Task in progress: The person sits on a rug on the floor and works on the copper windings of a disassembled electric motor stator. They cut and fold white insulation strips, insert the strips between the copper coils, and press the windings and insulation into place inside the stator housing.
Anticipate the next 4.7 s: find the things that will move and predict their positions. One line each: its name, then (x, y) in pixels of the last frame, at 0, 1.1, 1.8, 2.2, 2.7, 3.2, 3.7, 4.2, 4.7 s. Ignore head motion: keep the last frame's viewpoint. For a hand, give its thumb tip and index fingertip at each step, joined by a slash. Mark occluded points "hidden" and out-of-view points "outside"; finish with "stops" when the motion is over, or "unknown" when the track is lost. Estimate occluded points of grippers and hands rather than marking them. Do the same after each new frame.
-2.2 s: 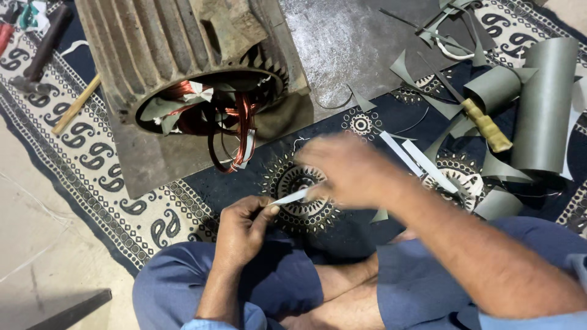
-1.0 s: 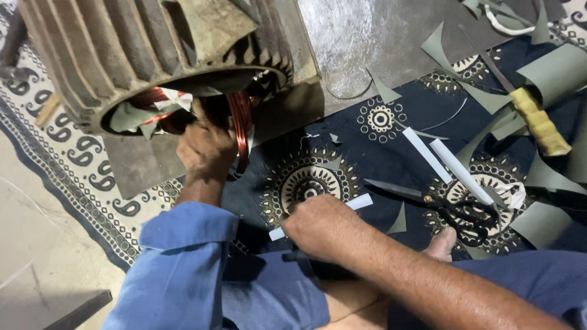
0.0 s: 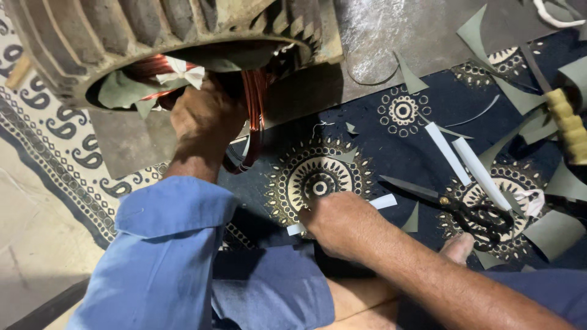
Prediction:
long white insulation strip: (341, 215) (349, 200) (352, 208) (352, 215) (270, 221) (301, 176) (290, 167) stops
copper wire coil: (249, 124) (233, 122) (233, 122) (233, 122) (233, 122) (242, 112) (216, 125) (227, 120) (238, 117)
left hand: (238, 94)/(218, 89) (305, 235)/(283, 198) (298, 223)/(295, 210) (305, 242)/(302, 237) (229, 253)/(226, 247) (217, 127)/(238, 129) (212, 152)/(205, 99) (256, 124)/(240, 87) (272, 123)/(249, 92)
right hand: (321, 229)/(320, 224) (324, 206)/(318, 194) (313, 229)/(311, 216) (315, 232)/(313, 227) (388, 139)/(388, 129) (314, 187)/(315, 166) (277, 161)/(280, 137) (276, 125)/(256, 97) (263, 109)/(271, 95)

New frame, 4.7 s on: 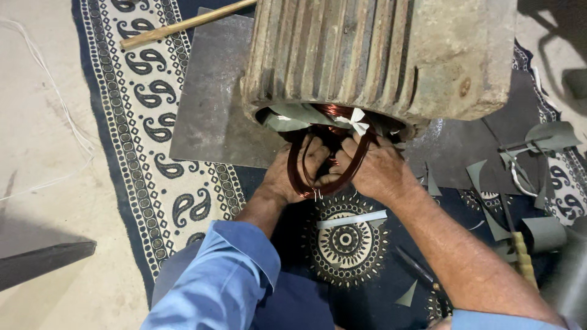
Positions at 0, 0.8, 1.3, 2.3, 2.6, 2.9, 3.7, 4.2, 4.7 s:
left hand: (336, 180)/(327, 151) (343, 179)/(326, 146) (346, 168)/(332, 147) (326, 150)/(318, 151) (325, 140)/(326, 141) (329, 134)/(333, 139) (342, 129)/(346, 143) (345, 134)/(350, 147) (346, 137)/(353, 148)
right hand: (336, 168)/(347, 161) (342, 169)/(348, 159) (341, 161)/(351, 157) (371, 151)/(427, 123) (357, 143)/(401, 119) (355, 139)/(410, 119) (369, 135)/(430, 127) (382, 143)/(414, 129) (380, 147)/(418, 132)

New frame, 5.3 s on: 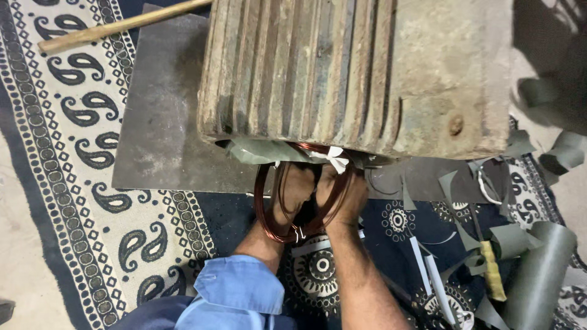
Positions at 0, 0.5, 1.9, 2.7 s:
copper wire coil: (301, 204) (290, 192) (287, 180) (256, 193)
left hand: (307, 158)/(315, 166) (291, 155)/(300, 161) (306, 172)/(318, 174) (332, 280)/(321, 275)
right hand: (332, 161)/(335, 166) (321, 159)/(324, 168) (288, 283)/(321, 251) (311, 298)/(333, 262)

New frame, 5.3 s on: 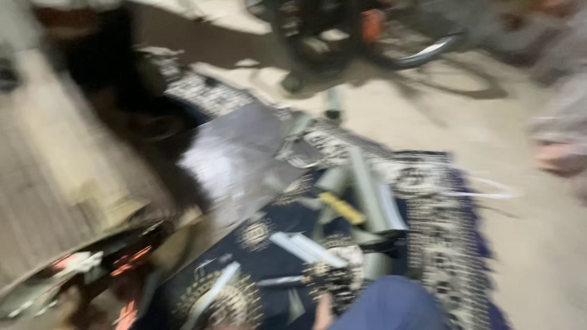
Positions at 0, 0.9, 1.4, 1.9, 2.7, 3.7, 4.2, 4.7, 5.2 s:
copper wire coil: (124, 298) (120, 283) (120, 291) (115, 293) (114, 285) (104, 274) (98, 269) stops
left hand: (63, 288)/(88, 286) (63, 297)/(78, 306) (76, 292)/(87, 305) (76, 299)/(93, 298) (69, 300)/(91, 283) (108, 316)/(51, 306) outside/(108, 310) outside outside
right hand: outside/(189, 310) outside/(208, 324) outside/(158, 311) (133, 319)/(132, 287) (126, 321)/(128, 308) outside outside outside outside

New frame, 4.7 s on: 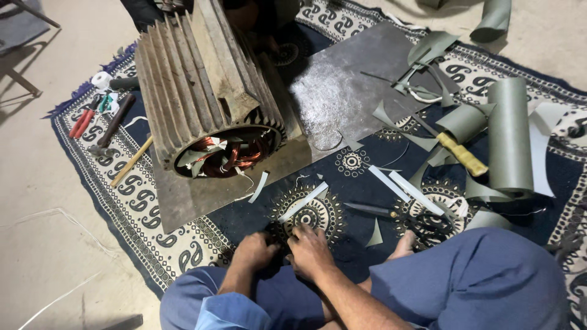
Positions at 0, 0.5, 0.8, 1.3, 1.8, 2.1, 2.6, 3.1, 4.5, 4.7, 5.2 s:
left hand: (281, 246)/(273, 241) (286, 273)/(278, 270) (273, 286)/(259, 285) (278, 275)/(262, 273) (289, 261)/(285, 253) (292, 263)/(286, 258) (283, 256)/(283, 248) (273, 242)/(271, 236) (281, 243)/(277, 239) (280, 241)/(276, 236) (251, 214)/(233, 199)
right hand: (282, 255)/(286, 240) (269, 247)/(273, 238) (248, 241)/(254, 230) (274, 232)/(279, 223) (267, 242)/(271, 230) (267, 234)/(273, 227) (271, 220)/(278, 226) (263, 237)/(272, 229) (274, 238)/(275, 234) (271, 237)/(271, 233) (263, 244)/(266, 231)

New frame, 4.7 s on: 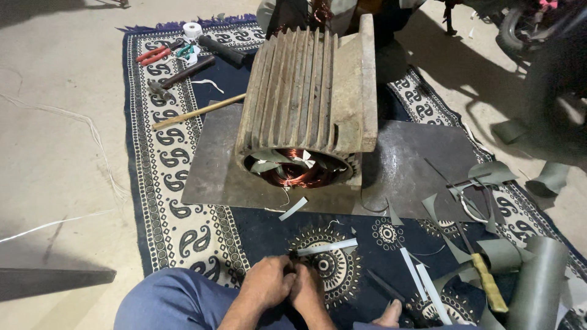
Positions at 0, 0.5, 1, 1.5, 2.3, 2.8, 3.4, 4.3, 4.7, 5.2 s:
left hand: (292, 277)/(288, 267) (287, 239)/(277, 215) (282, 215)/(279, 176) (287, 221)/(282, 184) (305, 221)/(288, 179) (303, 231)/(289, 179) (308, 224)/(290, 177) (307, 228)/(293, 180) stops
right hand: (285, 267)/(285, 262) (277, 271)/(283, 259) (274, 266)/(286, 265) (274, 263)/(285, 260) (283, 259)/(291, 258) (280, 263)/(289, 262) stops

